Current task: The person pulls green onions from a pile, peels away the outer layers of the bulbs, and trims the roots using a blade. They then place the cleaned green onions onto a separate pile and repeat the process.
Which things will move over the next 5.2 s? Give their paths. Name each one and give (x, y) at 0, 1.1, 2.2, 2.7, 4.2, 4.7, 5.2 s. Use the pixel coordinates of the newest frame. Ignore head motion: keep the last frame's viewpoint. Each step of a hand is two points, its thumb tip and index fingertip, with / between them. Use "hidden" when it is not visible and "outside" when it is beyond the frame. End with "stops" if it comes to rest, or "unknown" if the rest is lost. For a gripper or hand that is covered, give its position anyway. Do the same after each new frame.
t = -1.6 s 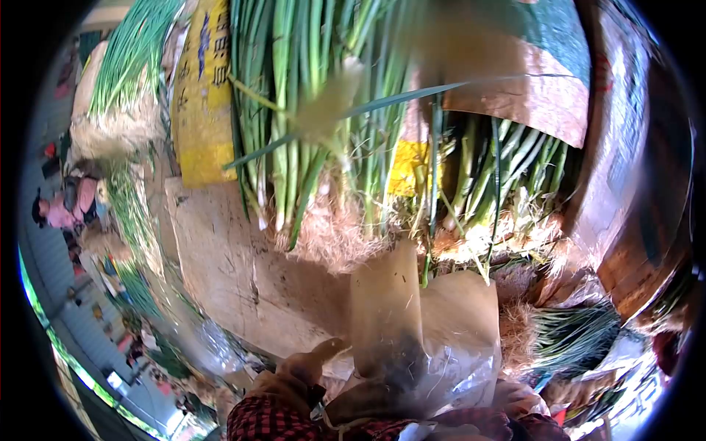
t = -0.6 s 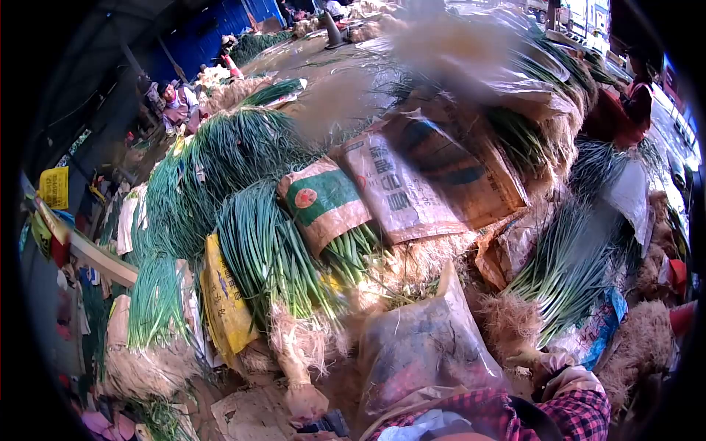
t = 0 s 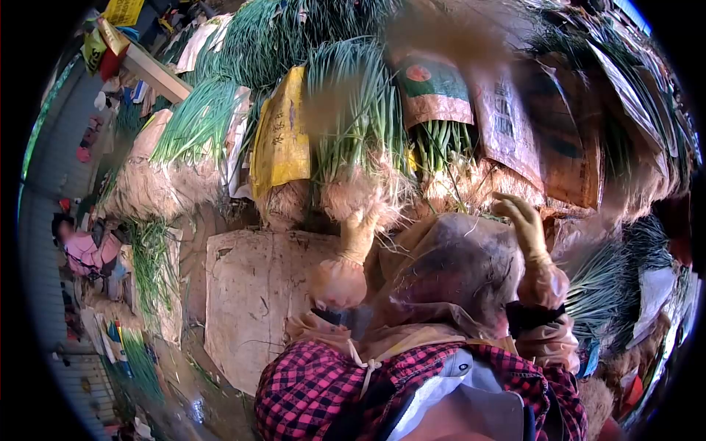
bunch of green onions: (373, 143) (391, 136) (401, 174) (396, 167) stops
left hand: (377, 205)/(379, 194) (406, 163)/(404, 163) (336, 187)/(341, 183) (404, 201)/(403, 206) (388, 215)/(394, 216) (396, 213)/(386, 223) (369, 176)/(356, 168)
right hand: (500, 205)/(493, 194) (431, 188)/(420, 192) (410, 219)/(402, 222) (415, 226)/(412, 221) (404, 228)/(409, 224) (397, 231)/(407, 225) (403, 226)/(397, 217)

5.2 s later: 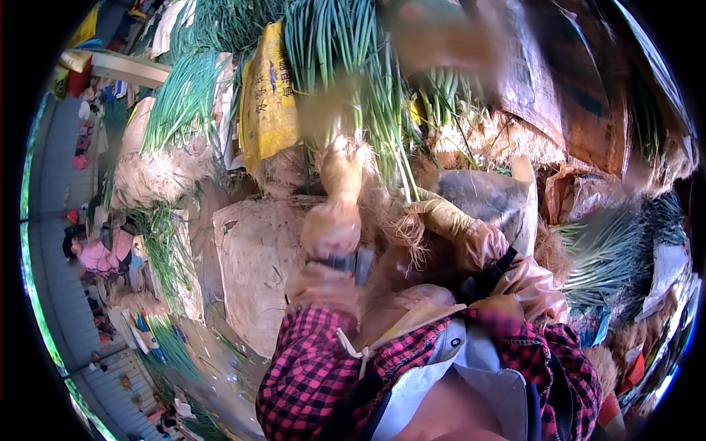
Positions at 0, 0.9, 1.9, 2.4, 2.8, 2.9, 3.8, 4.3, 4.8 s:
bunch of green onions: (392, 138) (397, 132) (390, 133) (391, 140) (391, 135) (393, 126) (403, 121) (394, 129) (391, 125)
left hand: (362, 144)/(346, 135) (345, 154)/(351, 152) (400, 193)/(394, 178) (268, 188)/(275, 179) (404, 193)/(398, 192) (395, 193)/(396, 191) (382, 183)/(381, 181) (358, 157)/(370, 160) (398, 165)/(401, 179)
right hand: (405, 202)/(398, 190) (407, 191)/(403, 180) (396, 200)/(401, 187) (396, 205)/(406, 184) (404, 197)/(411, 185) (402, 197)/(412, 183) (399, 199)/(394, 191) (407, 190)/(401, 181) (407, 185)/(401, 180)

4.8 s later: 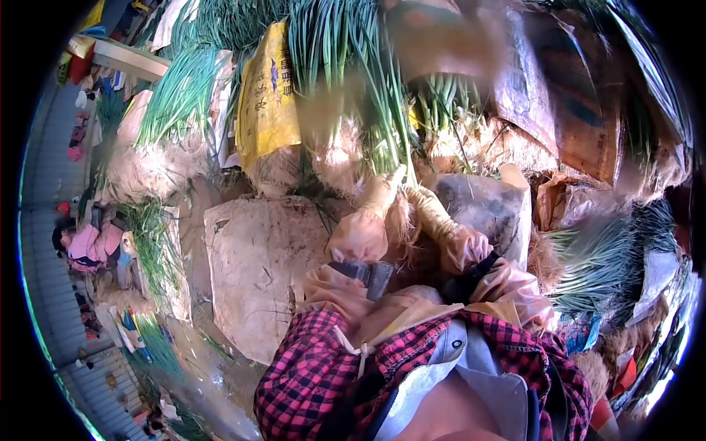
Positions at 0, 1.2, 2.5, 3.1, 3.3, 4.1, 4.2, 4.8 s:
bunch of green onions: (390, 127) (397, 133) (396, 135) (403, 139) (404, 138) (400, 135) (398, 136) (393, 142)
left hand: (396, 166)/(397, 182) (384, 169)/(388, 169) (386, 184)/(387, 179) (380, 185)/(383, 180) (396, 190)/(388, 193) (333, 186)/(339, 177) (328, 170)/(330, 163) (371, 140)/(357, 140)
right hand: (405, 186)/(399, 181) (404, 190)/(398, 186) (401, 192)/(399, 183) (400, 195)/(400, 184) (400, 194)/(400, 183) (406, 182)/(400, 187) (403, 188)/(398, 190) (399, 196)/(393, 196)

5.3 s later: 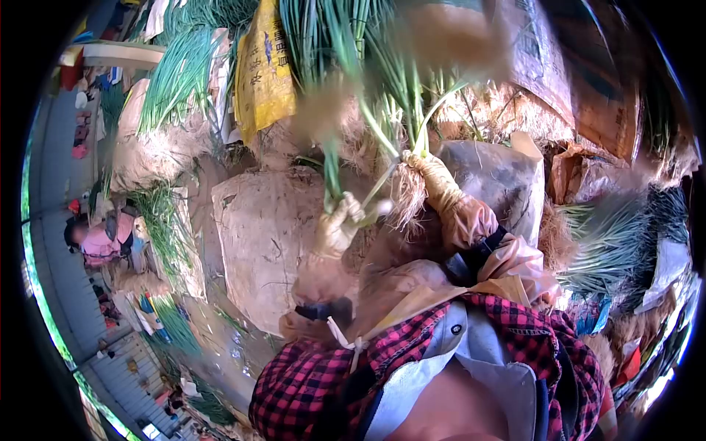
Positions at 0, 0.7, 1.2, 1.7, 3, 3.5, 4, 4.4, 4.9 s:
bunch of green onions: (408, 105) (403, 111) (403, 114) (407, 110) (406, 85) (403, 105) (416, 104) (408, 90) (423, 98)
left hand: (340, 197)/(346, 196) (400, 167)/(398, 168) (399, 162)/(396, 153) (412, 166)/(411, 160) (427, 188)/(413, 161) (407, 173)/(402, 163) (365, 80)/(363, 79) (385, 150)/(379, 150) (388, 133)/(381, 137)
right hand: (411, 151)/(404, 149) (405, 159)/(399, 157) (394, 171)/(394, 157) (399, 167)/(398, 152) (401, 113)/(399, 109) (394, 147)/(394, 122) (399, 168)/(394, 166) (399, 150)/(394, 147) (402, 156)/(400, 148)

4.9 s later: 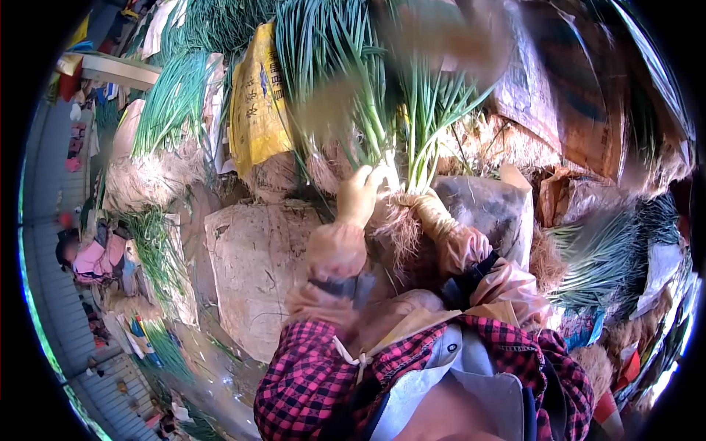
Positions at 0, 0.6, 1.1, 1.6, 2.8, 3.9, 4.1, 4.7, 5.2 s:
bunch of green onions: (417, 138) (418, 133) (419, 135) (412, 141) (417, 143) (397, 148) (413, 141) (407, 129) (403, 132)
left hand: (384, 173)/(377, 177) (370, 124)/(366, 123) (359, 145)/(366, 146) (380, 140)/(367, 129) (417, 243)/(416, 239) (374, 192)/(367, 185) (370, 165)/(364, 166) (341, 124)/(332, 128) (378, 193)/(377, 189)

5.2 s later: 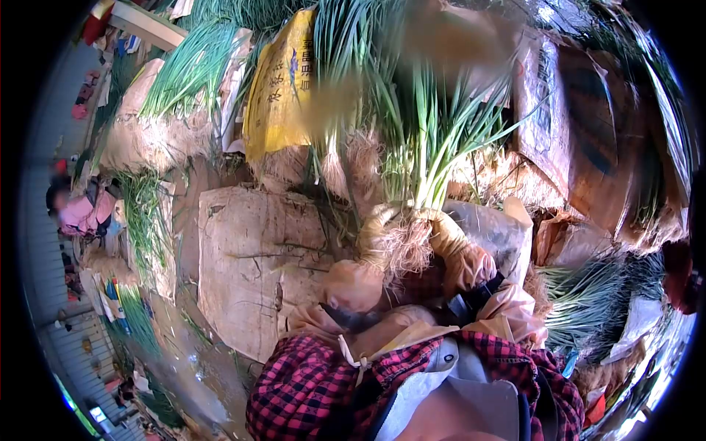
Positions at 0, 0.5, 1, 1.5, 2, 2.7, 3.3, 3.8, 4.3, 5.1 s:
bunch of green onions: (430, 152) (449, 159) (448, 152) (448, 157) (442, 159) (441, 164) (442, 171) (438, 171) (440, 169) (432, 171)
left hand: (393, 206)/(393, 202) (366, 200)/(368, 195) (380, 129)/(370, 128) (404, 173)/(397, 167) (341, 179)/(352, 175) (347, 192)/(356, 193) (397, 215)/(396, 210) (395, 201)/(368, 184) (411, 203)/(410, 191) (387, 173)/(387, 164)
right hand: (418, 209)/(413, 208) (431, 214)/(423, 206) (437, 227)/(423, 212) (429, 222)/(420, 217) (421, 217)/(417, 209) (422, 218)/(417, 212) (420, 224)/(417, 213) (418, 226)/(413, 216) (422, 223)/(417, 211) (424, 226)/(416, 218)

